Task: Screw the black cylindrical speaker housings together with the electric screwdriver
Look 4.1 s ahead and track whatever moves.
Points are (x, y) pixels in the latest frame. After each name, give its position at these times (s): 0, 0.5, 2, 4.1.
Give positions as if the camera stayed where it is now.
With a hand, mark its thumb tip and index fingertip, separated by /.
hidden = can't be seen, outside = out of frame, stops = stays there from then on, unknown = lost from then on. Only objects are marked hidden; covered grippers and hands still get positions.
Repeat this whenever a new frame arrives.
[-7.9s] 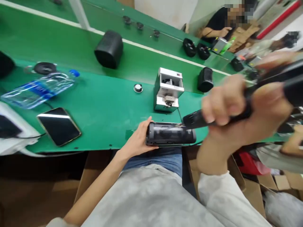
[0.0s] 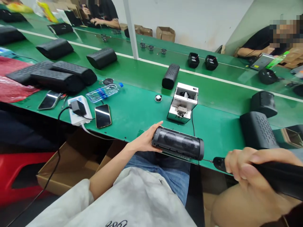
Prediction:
black electric screwdriver: (263, 173) (244, 163) (229, 158) (222, 156)
black cylindrical speaker housing: (178, 143) (133, 98) (163, 77) (163, 77)
black cylindrical speaker housing: (102, 58) (102, 58) (102, 58) (165, 61)
small round black and white dish: (158, 98) (158, 98) (176, 127) (148, 107)
left hand: (162, 153)/(163, 123) (124, 113)/(108, 97) (173, 132)/(175, 126) (165, 103)/(157, 70)
right hand: (245, 170)/(260, 171) (265, 153)/(248, 151) (229, 152)/(224, 152) (228, 145)/(220, 147)

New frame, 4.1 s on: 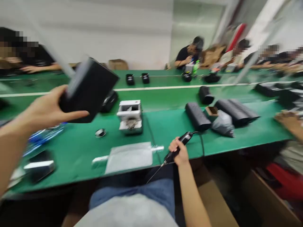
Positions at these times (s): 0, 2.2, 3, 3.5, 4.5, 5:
black electric screwdriver: (178, 148) (125, 100) (111, 91) (45, 109) (76, 119) (90, 108)
black cylindrical speaker housing: (89, 90) (114, 160) (129, 162) (131, 162) (124, 167) (126, 166)
left hand: (91, 125)/(80, 100) (96, 182)/(90, 139) (116, 177)/(109, 148) (118, 180)/(111, 148) (116, 173)/(110, 151) unknown
right hand: (178, 135)/(174, 140) (122, 98)/(130, 90) (100, 93)/(112, 92) (49, 107)/(51, 101) (36, 134)/(68, 127) unknown

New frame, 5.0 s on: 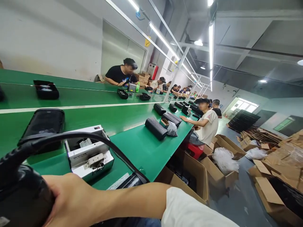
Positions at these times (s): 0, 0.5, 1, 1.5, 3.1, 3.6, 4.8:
black electric screwdriver: (98, 153) (139, 128) (110, 119) (118, 125) (84, 173) (119, 119) (147, 131)
black cylindrical speaker housing: outside (111, 225) (114, 220) (116, 216) outside (116, 219) hidden

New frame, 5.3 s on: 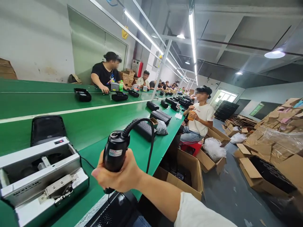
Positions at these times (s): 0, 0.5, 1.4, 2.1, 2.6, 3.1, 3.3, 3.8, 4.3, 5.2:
black electric screwdriver: (115, 154) (112, 156) (65, 137) (136, 134) (131, 150) (136, 136) (102, 129) (59, 131) (53, 139) (61, 130)
right hand: (66, 193)/(99, 170) (79, 182)/(98, 160) (11, 154)/(46, 142) (108, 148)/(120, 140) (109, 162)/(120, 159) (103, 157)/(113, 141) (48, 144)/(84, 132) outside/(42, 137) outside/(42, 142) (12, 143)/(46, 131)

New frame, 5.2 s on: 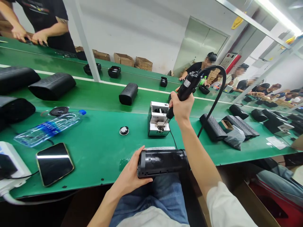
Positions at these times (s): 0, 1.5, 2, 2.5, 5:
black electric screwdriver: (184, 93) (148, 149) (159, 158) (205, 129) (184, 140)
black cylindrical speaker housing: (163, 163) (171, 157) hidden hidden (150, 156)
left hand: (146, 177)/(143, 147) (166, 167)/(159, 139) unknown
right hand: (173, 91)/(177, 92) (122, 166)/(138, 157) (134, 169)/(141, 165) (168, 139)/(172, 126) (158, 153)/(168, 143)

